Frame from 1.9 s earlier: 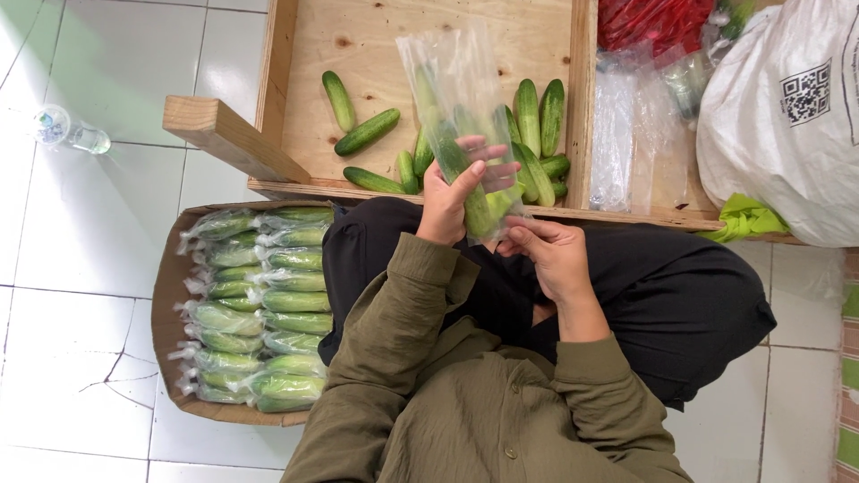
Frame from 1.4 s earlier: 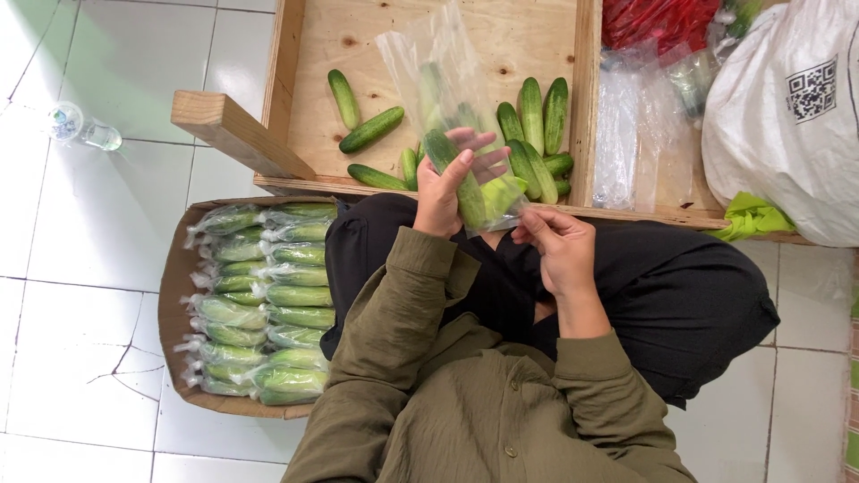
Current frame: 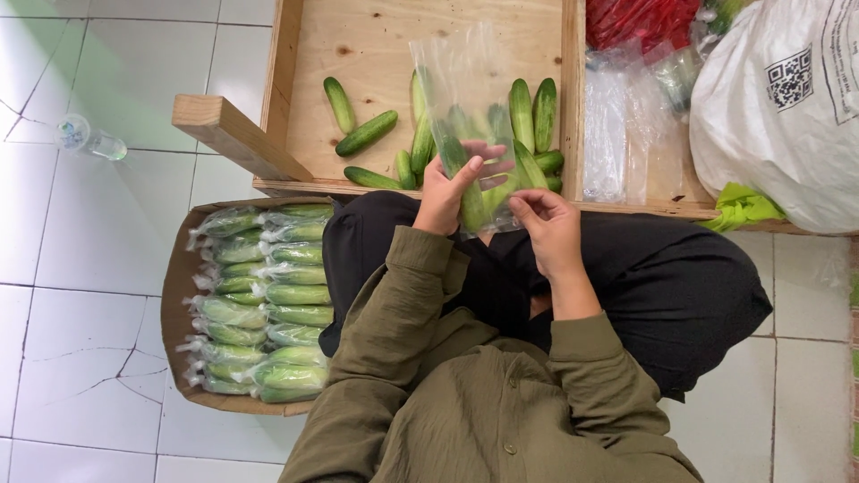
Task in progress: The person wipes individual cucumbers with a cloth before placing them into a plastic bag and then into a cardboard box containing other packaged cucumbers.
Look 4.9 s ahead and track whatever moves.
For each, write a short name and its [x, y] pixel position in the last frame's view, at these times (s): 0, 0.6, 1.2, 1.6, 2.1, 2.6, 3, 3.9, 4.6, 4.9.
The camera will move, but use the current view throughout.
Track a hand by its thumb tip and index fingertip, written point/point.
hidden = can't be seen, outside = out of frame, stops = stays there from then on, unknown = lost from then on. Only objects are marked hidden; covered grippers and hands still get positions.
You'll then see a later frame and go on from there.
cucumber in clear plastic bag: [467, 174] [472, 169] [465, 168] [478, 170] [459, 210] [483, 226] [487, 220] [520, 206] [525, 211] [555, 287]
left hand: [480, 157]/[486, 141] [471, 148]/[479, 131] [458, 146]/[473, 145] [468, 160]/[478, 136] [457, 162]/[468, 167] [514, 213]/[503, 223] [523, 201]/[510, 227] [547, 229]/[538, 212] [532, 212]/[533, 200] [565, 266]/[565, 253]
right hand: [510, 195]/[515, 191] [510, 185]/[519, 183] [466, 211]/[480, 196] [497, 208]/[505, 195] [485, 231]/[481, 224] [475, 199]/[482, 151] [531, 144]/[535, 138] [584, 168]/[589, 158] [593, 207]/[600, 204] [619, 227]/[625, 218]

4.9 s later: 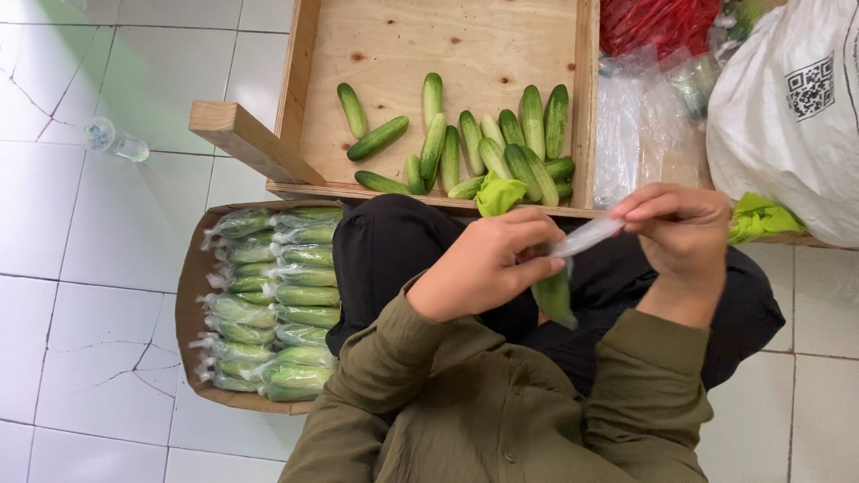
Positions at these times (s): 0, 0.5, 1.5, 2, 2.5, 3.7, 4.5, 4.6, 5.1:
cucumber in clear plastic bag: [553, 284] [524, 203] [499, 191] [491, 205] [500, 200] [498, 253] [482, 240] [480, 250] [497, 266]
left hand: [561, 262]/[562, 250] [517, 189]/[508, 188] [480, 190]/[476, 186] [477, 185]/[474, 183] [485, 188]/[485, 183] [489, 240]/[481, 230] [478, 220]/[484, 214] [473, 218]/[478, 211] [486, 224]/[489, 221]
right hand: [620, 226]/[626, 216] [483, 211]/[488, 196] [485, 198]/[483, 199] [473, 213]/[479, 198] [490, 204]/[495, 205] [484, 233]/[483, 206] [475, 223]/[485, 224] [473, 223]/[483, 226] [492, 222]/[489, 221]

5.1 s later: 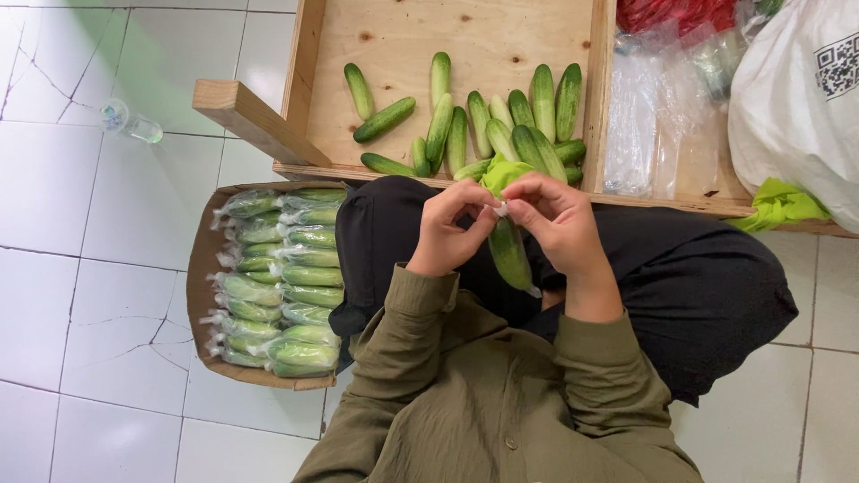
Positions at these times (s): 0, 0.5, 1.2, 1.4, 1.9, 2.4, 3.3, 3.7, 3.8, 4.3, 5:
cucumber in clear plastic bag: [509, 251] [508, 245] [488, 247] [497, 256] [451, 250] [283, 315] [305, 362] [305, 363] [302, 364] [312, 360] [312, 360]
lime green cloth: [505, 174] [505, 174] [505, 174] [505, 174] [505, 174] [505, 174] [505, 174] [505, 174] [505, 174] [505, 174] [567, 169]
left hand: [498, 207]/[502, 204] [508, 217]/[512, 216] [514, 215]/[502, 199] [515, 214]/[506, 201] [430, 194]/[430, 194] [271, 274]/[278, 279] [305, 332]/[288, 335] [305, 331]/[290, 334] [302, 329]/[283, 332] [333, 294]/[313, 285] [491, 167]/[486, 165]
right hand: [504, 205]/[502, 204] [510, 199]/[510, 211] [511, 187]/[509, 203] [522, 183]/[519, 196] [486, 221]/[454, 229] [320, 306]/[317, 273] [335, 345]/[321, 328] [331, 345]/[321, 327] [329, 343]/[315, 323] [469, 197]/[465, 177] [588, 174]/[590, 166]

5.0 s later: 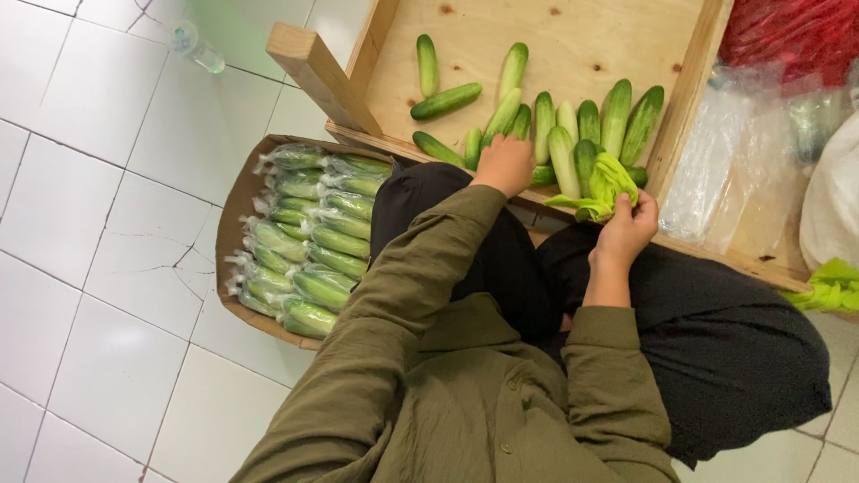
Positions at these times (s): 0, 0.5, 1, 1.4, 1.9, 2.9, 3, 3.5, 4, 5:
lime green cloth: [603, 188] [601, 194] [609, 189] [578, 183] [587, 162] [554, 164] [566, 163] [610, 136] [582, 145] [565, 155]
pale green cucumber: [564, 162] [564, 162] [566, 150] [568, 162] [557, 180] [548, 148] [560, 152] [571, 175] [578, 148] [558, 141]
left hand: [528, 168]/[523, 165] [522, 181]/[518, 188] [578, 156]/[560, 142] [558, 143]/[569, 151] [584, 141]/[597, 152] [549, 117]/[566, 122] [564, 124]/[578, 128] [560, 150]/[584, 140] [563, 132]/[588, 110] [557, 131]/[563, 118]
right hand: [624, 198]/[627, 191] [623, 200]/[625, 194] [635, 192]/[637, 189] [578, 190]/[581, 174] [579, 161]/[591, 147] [548, 180]/[569, 150] [555, 173]/[586, 143] [614, 130]/[602, 134] [571, 163]/[590, 126] [566, 163]/[582, 129]

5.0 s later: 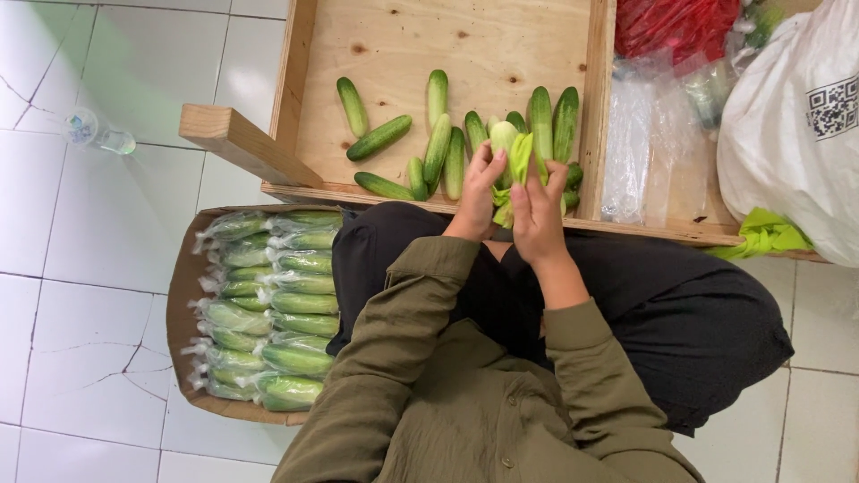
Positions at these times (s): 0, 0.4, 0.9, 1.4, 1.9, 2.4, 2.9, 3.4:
lime green cloth: [515, 174] [517, 167] [524, 160] [504, 156] [499, 195] [495, 197] [494, 193] [516, 176]
pale green cucumber: [503, 158] [509, 160] [508, 192] [500, 179] [484, 157] [482, 162] [493, 163] [504, 190]
left hand: [501, 150]/[503, 136] [499, 145]/[499, 151] [508, 144]/[515, 159] [481, 143]/[494, 132] [463, 130]/[469, 116] [472, 134]/[475, 123] [478, 133]/[503, 126] [497, 145]/[531, 136]
right hand: [519, 184]/[525, 147] [515, 178]/[509, 182] [515, 146]/[531, 150] [505, 154]/[511, 135] [499, 191]/[504, 166] [487, 195]/[496, 175] [498, 174]/[499, 176] [502, 150]/[521, 160]

